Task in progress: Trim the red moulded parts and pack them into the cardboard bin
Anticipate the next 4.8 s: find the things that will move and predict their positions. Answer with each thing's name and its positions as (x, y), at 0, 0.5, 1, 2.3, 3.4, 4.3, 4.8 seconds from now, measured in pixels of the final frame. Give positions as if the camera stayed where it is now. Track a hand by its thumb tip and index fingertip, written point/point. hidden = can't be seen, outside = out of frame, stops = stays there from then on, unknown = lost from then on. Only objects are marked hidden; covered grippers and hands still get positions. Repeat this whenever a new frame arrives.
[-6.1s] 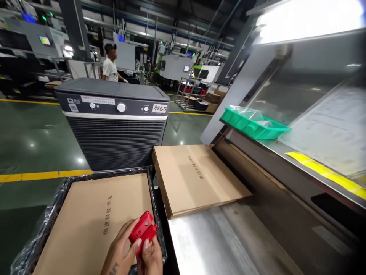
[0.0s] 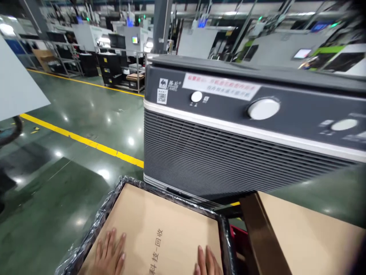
left hand: (120, 255)/(124, 237) (148, 214)/(152, 202) (149, 215)/(151, 203) unknown

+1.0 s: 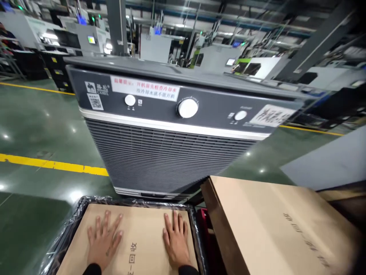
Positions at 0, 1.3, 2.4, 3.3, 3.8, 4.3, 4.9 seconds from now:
right hand: (166, 229)/(166, 214) outside unknown

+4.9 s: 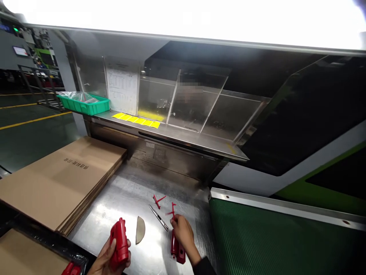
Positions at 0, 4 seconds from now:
red moulded part: (119, 243) (93, 254)
red plastic runner: (173, 214) (143, 214)
left hand: (120, 238)/(121, 227) (106, 205)/(123, 195)

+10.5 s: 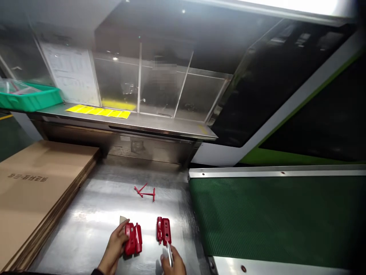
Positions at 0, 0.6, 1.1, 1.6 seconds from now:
red moulded part: (133, 238) hidden hidden (119, 262)
red moulded part: (164, 231) (149, 234) outside (87, 270)
silver utility knife: hidden (161, 241) (153, 251) outside
left hand: (131, 234)/(129, 221) (132, 214)/(140, 210) (109, 219)/(131, 217) (76, 252)/(108, 207)

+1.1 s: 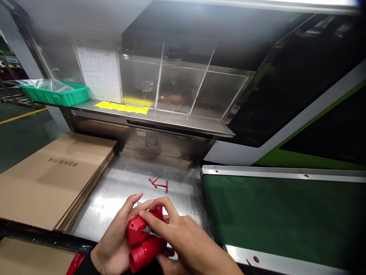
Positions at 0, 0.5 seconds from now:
red moulded part: (146, 238) (133, 227)
silver utility knife: (174, 229) (167, 237)
left hand: (145, 195)/(162, 196) (123, 215)/(139, 188)
right hand: (165, 258)/(139, 212) (136, 258)/(146, 204)

